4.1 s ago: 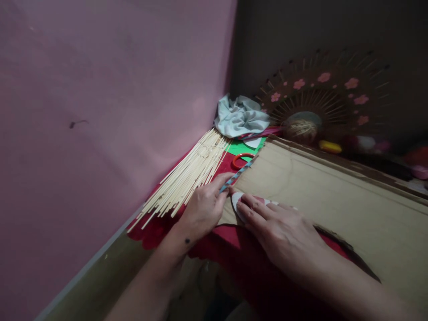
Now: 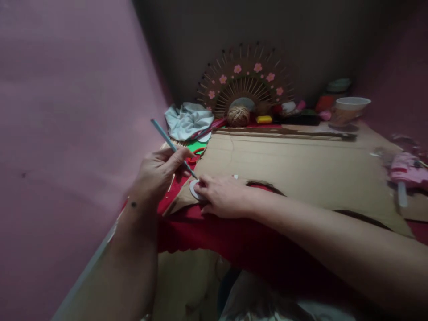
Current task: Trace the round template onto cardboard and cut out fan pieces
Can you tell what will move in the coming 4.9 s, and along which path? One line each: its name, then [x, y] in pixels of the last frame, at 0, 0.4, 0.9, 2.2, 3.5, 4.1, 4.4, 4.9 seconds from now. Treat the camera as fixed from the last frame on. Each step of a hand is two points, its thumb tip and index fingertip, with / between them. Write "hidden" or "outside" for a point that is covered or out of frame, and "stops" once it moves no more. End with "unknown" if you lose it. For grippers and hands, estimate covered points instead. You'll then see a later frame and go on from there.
light blue pencil: [176, 151] [179, 135] [199, 132] [213, 155] [190, 160] [176, 161] [165, 164] [183, 155]
left hand: [190, 149]/[193, 156] [194, 137]/[197, 142] [212, 137]/[214, 141] [226, 159]/[222, 163] [202, 167]/[200, 169] [190, 166]/[187, 170] [181, 168]/[177, 172] [201, 159]/[198, 160]
right hand: [202, 210]/[196, 189] [197, 209]/[204, 196] [207, 202]/[209, 200] [210, 196]/[208, 196] [208, 198]/[205, 192] stops

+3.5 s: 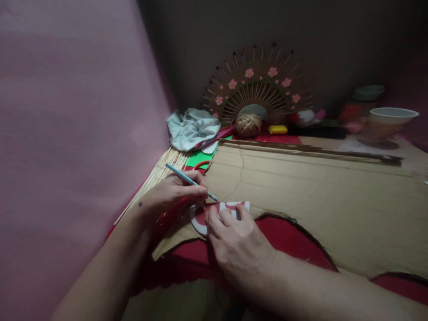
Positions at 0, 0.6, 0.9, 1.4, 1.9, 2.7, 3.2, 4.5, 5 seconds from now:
light blue pencil: [193, 183] [175, 183] [161, 186] [183, 180] [218, 183] [172, 186] [155, 190] [167, 227] [172, 246]
left hand: [207, 192]/[205, 194] [192, 190]/[188, 193] [181, 192]/[176, 195] [206, 185]/[202, 185] [233, 191]/[230, 191] [190, 193]/[185, 196] [175, 197]/[171, 199] [179, 223]/[183, 230] [182, 240]/[188, 244]
right hand: [212, 234]/[209, 221] [214, 234]/[210, 223] [215, 236]/[210, 226] [214, 235]/[209, 223] [211, 235]/[211, 227] [214, 235]/[211, 228] [216, 237]/[216, 236] [207, 227]/[190, 210] [200, 232]/[193, 214]

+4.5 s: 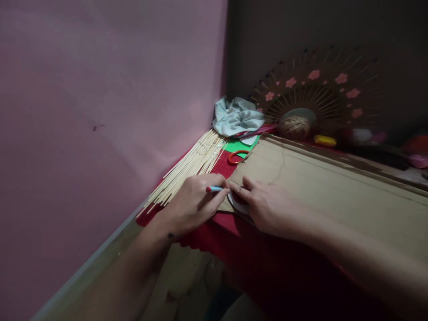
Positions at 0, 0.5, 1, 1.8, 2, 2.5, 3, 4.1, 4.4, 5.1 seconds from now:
light blue pencil: [217, 189] [222, 205] [233, 221] [239, 192] [227, 188] [213, 187] [219, 191] [207, 192] stops
left hand: [229, 189]/[228, 197] [233, 202]/[233, 208] [244, 218]/[242, 225] [263, 208]/[256, 211] [249, 198]/[240, 202] [229, 194]/[225, 196] [236, 199]/[234, 202] [222, 196]/[222, 198] [227, 199]/[225, 199] [228, 199]/[226, 202]
right hand: [243, 204]/[228, 185] [240, 204]/[231, 189] [242, 207]/[230, 190] [248, 209]/[234, 192] [247, 209]/[231, 190] [246, 207]/[231, 191] [247, 208]/[232, 190] [246, 207]/[231, 191] [245, 211]/[231, 191] [245, 213]/[230, 191]

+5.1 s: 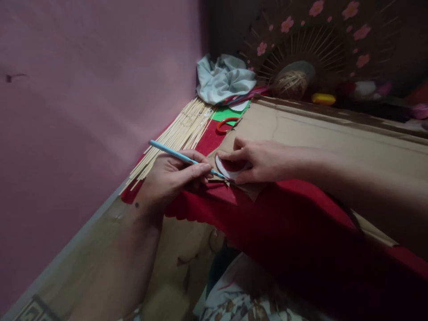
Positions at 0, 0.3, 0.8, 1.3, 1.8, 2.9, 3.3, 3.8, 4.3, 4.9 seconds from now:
light blue pencil: [191, 161] [194, 163] [180, 161] [180, 157] [190, 159] [188, 160] [174, 151] [183, 131] [169, 128] [214, 173]
left hand: [212, 166]/[211, 169] [217, 170]/[217, 171] [205, 166]/[205, 169] [204, 162]/[203, 166] [214, 165]/[214, 168] [210, 164]/[210, 167] [201, 156]/[200, 159] [203, 141]/[201, 143] [202, 135]/[204, 139] [240, 178]/[241, 180]
right hand: [234, 180]/[218, 160] [234, 180]/[218, 159] [234, 180]/[218, 159] [234, 180]/[218, 159] [234, 180]/[217, 159] [234, 179]/[218, 158] [233, 179]/[217, 158] [234, 179]/[218, 159] [238, 176]/[218, 160] [246, 176]/[219, 160]

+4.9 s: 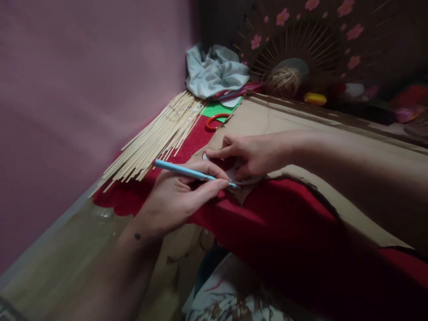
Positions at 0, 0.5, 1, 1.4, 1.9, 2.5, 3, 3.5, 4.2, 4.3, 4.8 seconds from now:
light blue pencil: [198, 176] [167, 163] [211, 196] [214, 203] [168, 194] [254, 213] [262, 207] [270, 217] [243, 230] [238, 233] [251, 222]
left hand: [227, 182]/[228, 183] [198, 172]/[196, 171] [246, 194]/[255, 192] [241, 199]/[255, 196] [207, 193]/[215, 187] [272, 190]/[285, 184] [271, 184]/[281, 176] [274, 191]/[278, 184] [259, 207]/[270, 200] [260, 207]/[269, 200] [267, 202]/[280, 199]
right hand: [235, 178]/[207, 160] [233, 176]/[207, 157] [241, 178]/[212, 165] [243, 178]/[214, 166] [240, 178]/[212, 163] [239, 169]/[217, 172] [241, 168]/[209, 165] [237, 169]/[205, 158] [239, 180]/[212, 162] stops

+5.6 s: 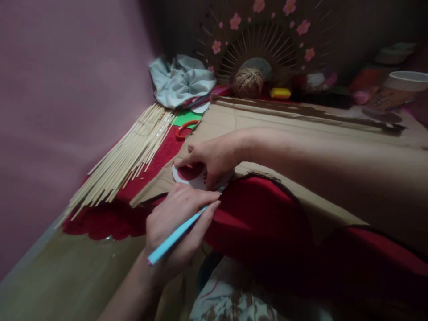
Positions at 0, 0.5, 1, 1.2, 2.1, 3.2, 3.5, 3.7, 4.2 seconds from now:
light blue pencil: [188, 225] [158, 235] [190, 216] [188, 222] [200, 218] [156, 240] [187, 242] [224, 245] [299, 250]
left hand: [215, 207]/[224, 200] [197, 214]/[203, 208] [218, 200]/[226, 194] [214, 207]/[223, 200] [224, 199]/[234, 192] [192, 221]/[199, 210] unknown
right hand: [211, 186]/[180, 174] [209, 187]/[180, 173] [210, 184]/[181, 176] [208, 185]/[179, 171] [209, 179]/[182, 176] [208, 184]/[175, 167] stops

